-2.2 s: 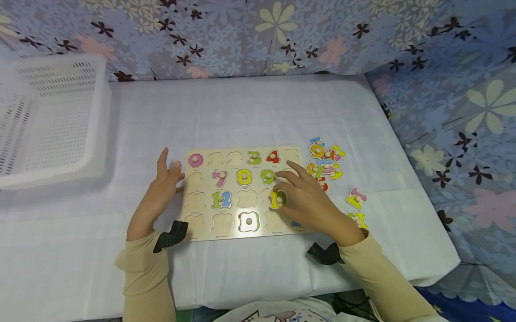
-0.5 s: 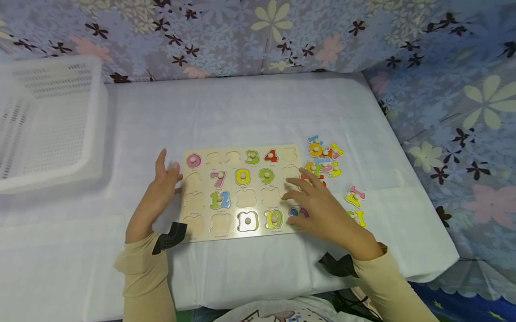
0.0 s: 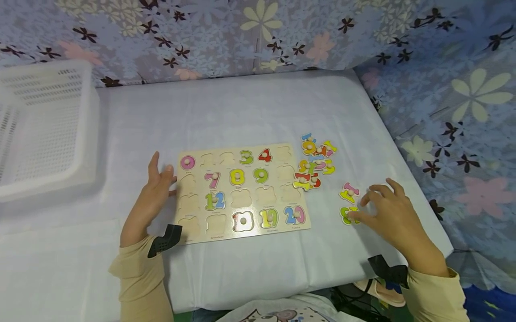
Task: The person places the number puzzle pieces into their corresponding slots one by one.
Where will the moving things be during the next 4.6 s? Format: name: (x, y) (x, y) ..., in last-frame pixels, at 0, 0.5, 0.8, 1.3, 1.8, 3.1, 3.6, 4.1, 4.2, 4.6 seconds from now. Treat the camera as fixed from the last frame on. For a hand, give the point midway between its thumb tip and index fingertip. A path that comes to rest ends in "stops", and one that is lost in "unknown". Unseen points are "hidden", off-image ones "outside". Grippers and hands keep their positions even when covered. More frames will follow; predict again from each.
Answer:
pink-yellow number 14 piece: (349, 193) (349, 192) (347, 189) (326, 166) (281, 182) (266, 196) stops
right hand: (361, 212) (359, 202) (354, 194) (328, 168) (285, 183) (296, 190) (356, 201) (316, 185) (311, 183) (312, 179)

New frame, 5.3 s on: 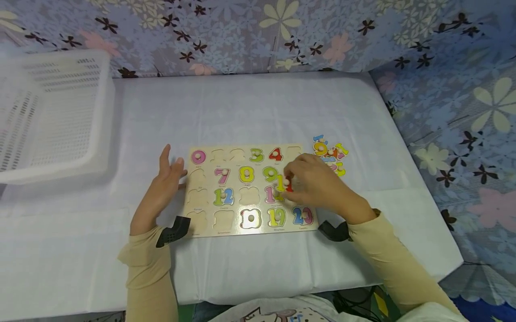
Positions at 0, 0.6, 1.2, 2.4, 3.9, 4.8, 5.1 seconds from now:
yellow-red number 11 piece: (285, 184) (194, 199) stops
orange number 6 piece: (320, 148) (320, 148) (320, 148) (320, 148) (310, 152) (274, 163) (253, 172)
right hand: (290, 188) (205, 201) (210, 195) (252, 179) (316, 152) (281, 167) (259, 172)

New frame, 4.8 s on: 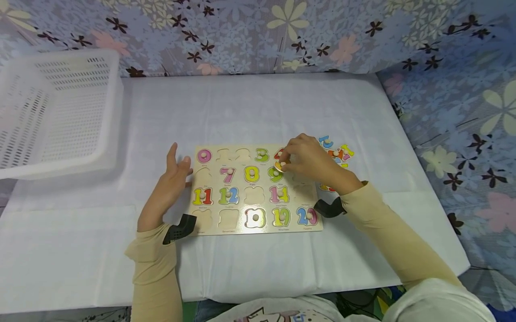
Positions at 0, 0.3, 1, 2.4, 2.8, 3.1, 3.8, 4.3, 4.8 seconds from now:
orange number 6 piece: (280, 164) (259, 172) (201, 175) stops
green-orange number 16 piece: (322, 169) (322, 169) (322, 169) (322, 169) (322, 169) (322, 169) (323, 169) (336, 174) (347, 184)
right hand: (286, 167) (265, 172) (207, 175) (218, 161) (296, 155) (349, 158) (322, 170) (348, 167) (354, 184)

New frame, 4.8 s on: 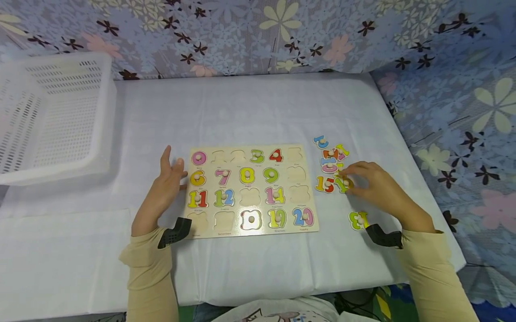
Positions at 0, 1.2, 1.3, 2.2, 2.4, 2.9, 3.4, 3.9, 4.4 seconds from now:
green-orange number 16 piece: (342, 183) (275, 195) (264, 198) (216, 216) (200, 222) (191, 223) (193, 222) stops
right hand: (349, 183) (277, 199) (266, 201) (220, 218) (206, 224) (196, 224) (199, 221) (231, 206) (351, 196)

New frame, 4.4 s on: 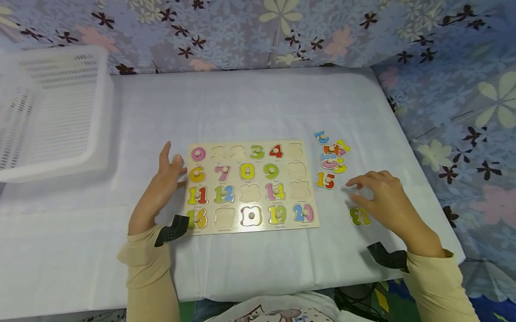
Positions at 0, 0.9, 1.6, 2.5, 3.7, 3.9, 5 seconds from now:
orange-red number 15 piece: (326, 181) (326, 180) (276, 191) (301, 189) stops
yellow-green number 13 piece: (360, 216) (360, 216) (360, 216) hidden (360, 215) (361, 213) (351, 206)
right hand: (352, 193) (330, 181) (281, 192) (305, 189) (362, 213) (362, 214) (354, 205)

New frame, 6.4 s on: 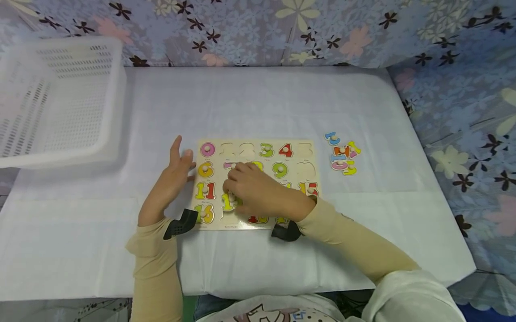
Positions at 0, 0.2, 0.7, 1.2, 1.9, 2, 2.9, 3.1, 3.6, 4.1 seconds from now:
yellow-green number 13 piece: (231, 202) (230, 211) (258, 190) stops
blue number 2 piece: (332, 139) (332, 139) (332, 139) (332, 139) (332, 139) (332, 139) (327, 137) (325, 137) (260, 147) (248, 147)
right hand: (239, 199) (238, 209) (264, 193) (263, 191) (322, 164) (340, 158) (328, 137) (327, 138) (264, 149) (249, 151)

